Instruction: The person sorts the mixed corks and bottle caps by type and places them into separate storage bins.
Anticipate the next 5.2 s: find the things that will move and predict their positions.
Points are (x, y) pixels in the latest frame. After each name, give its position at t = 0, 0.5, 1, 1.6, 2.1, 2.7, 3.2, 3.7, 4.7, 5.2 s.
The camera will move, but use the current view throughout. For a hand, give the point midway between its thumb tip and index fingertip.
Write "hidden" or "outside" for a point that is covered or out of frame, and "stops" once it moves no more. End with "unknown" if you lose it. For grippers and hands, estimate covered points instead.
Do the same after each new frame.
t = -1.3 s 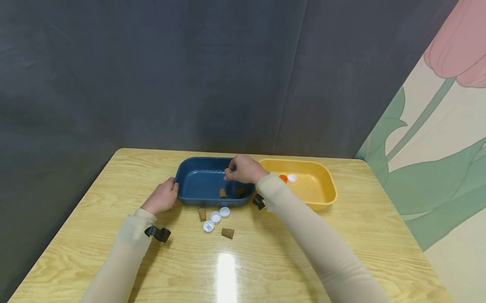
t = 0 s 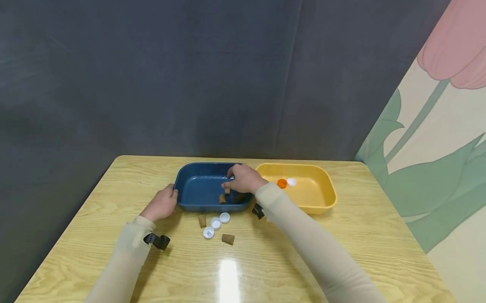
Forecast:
white bottle cap: (216, 223) (216, 223) (216, 223) (216, 223) (217, 222) (218, 223) (225, 223) (243, 213) (284, 179) (295, 170)
right hand: (230, 182) (227, 183) (223, 210) (220, 222) (219, 225) (220, 226) (227, 226) (245, 219) (287, 183) (299, 174)

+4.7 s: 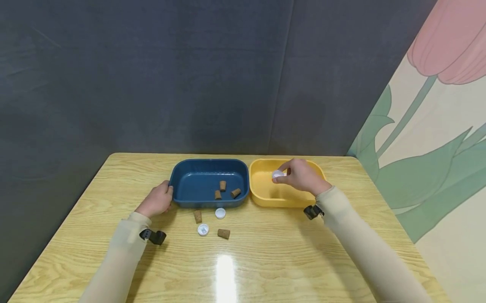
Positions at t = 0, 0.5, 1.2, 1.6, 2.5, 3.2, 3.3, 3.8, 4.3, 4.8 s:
white bottle cap: (278, 175) (289, 166) (292, 169) (293, 170) hidden (292, 172) stops
right hand: (281, 179) (292, 170) (297, 171) (298, 171) (276, 176) (238, 228) (234, 230) (226, 236) stops

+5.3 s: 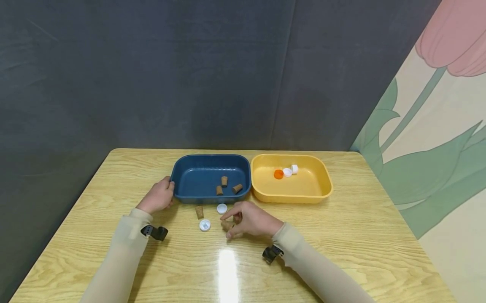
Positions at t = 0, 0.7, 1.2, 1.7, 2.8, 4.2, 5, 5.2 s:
brown cork: (227, 226) (229, 195) (226, 179) (223, 175) (222, 179) (226, 187) stops
right hand: (228, 229) (229, 200) (227, 182) (224, 178) (224, 181) (211, 220) (209, 227) (209, 228)

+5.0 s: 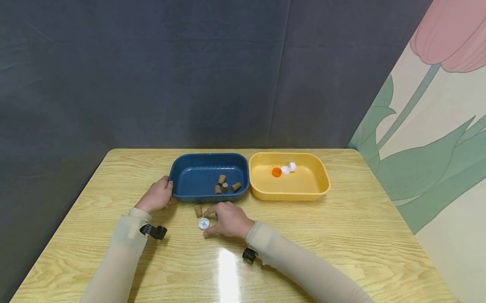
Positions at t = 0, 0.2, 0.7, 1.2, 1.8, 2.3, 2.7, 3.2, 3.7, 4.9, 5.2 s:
white bottle cap with printed mark: (204, 223) (204, 224) (204, 224) (208, 227) (219, 221) (234, 211) (249, 199) (274, 181) (286, 169) (286, 169) (292, 177)
right hand: (208, 226) (208, 227) (207, 228) (211, 231) (221, 225) (235, 216) (252, 204) (278, 187) (289, 172) stops

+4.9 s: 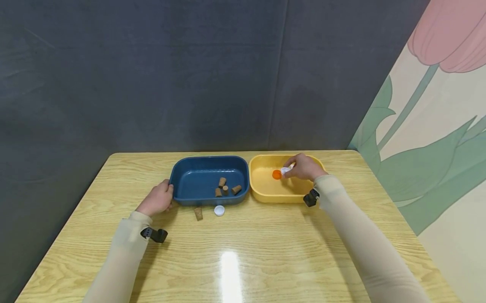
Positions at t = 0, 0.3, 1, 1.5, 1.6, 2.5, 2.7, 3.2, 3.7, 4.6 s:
white bottle cap with printed mark: (286, 171) (292, 179) stops
white bottle cap: (219, 210) (219, 210) (219, 210) (219, 210) (219, 210) (219, 210) (216, 211) (212, 215) (210, 218) (213, 222)
right hand: (289, 172) (289, 173) (279, 176) (259, 197) (253, 203) (228, 218) (225, 219) (218, 220) (214, 222) (216, 226)

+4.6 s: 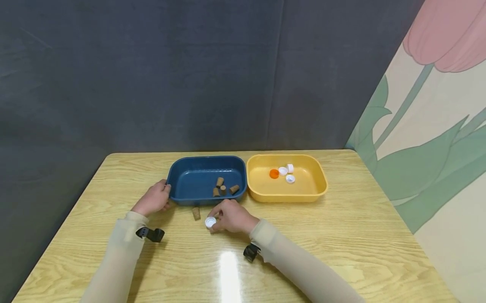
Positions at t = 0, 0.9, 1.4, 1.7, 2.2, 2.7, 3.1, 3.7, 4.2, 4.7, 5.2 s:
white bottle cap: (210, 221) (240, 203) (262, 182) (271, 175) (280, 167) stops
right hand: (214, 226) (243, 208) (267, 188) (275, 180) (284, 170) (287, 169) (287, 169) (285, 167) (278, 169) (257, 182) (233, 206)

